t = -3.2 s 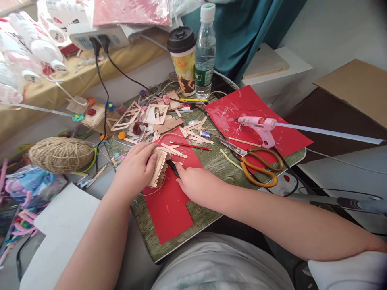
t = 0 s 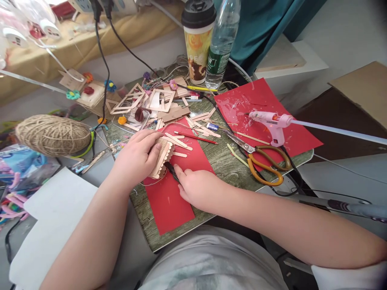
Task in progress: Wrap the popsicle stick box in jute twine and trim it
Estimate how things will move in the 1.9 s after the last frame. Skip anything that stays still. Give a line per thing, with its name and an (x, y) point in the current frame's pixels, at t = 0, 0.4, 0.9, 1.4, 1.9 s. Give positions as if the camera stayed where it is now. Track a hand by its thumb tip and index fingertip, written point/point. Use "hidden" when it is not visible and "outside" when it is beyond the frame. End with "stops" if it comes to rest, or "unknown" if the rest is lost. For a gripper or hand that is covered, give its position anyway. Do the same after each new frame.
black utility knife: (173, 172) (172, 181) (175, 170) (175, 174) (188, 170)
right hand: (184, 187)/(177, 167) (186, 193)/(176, 172) (184, 180)/(178, 161) (184, 187)/(177, 167) (193, 166)/(192, 161)

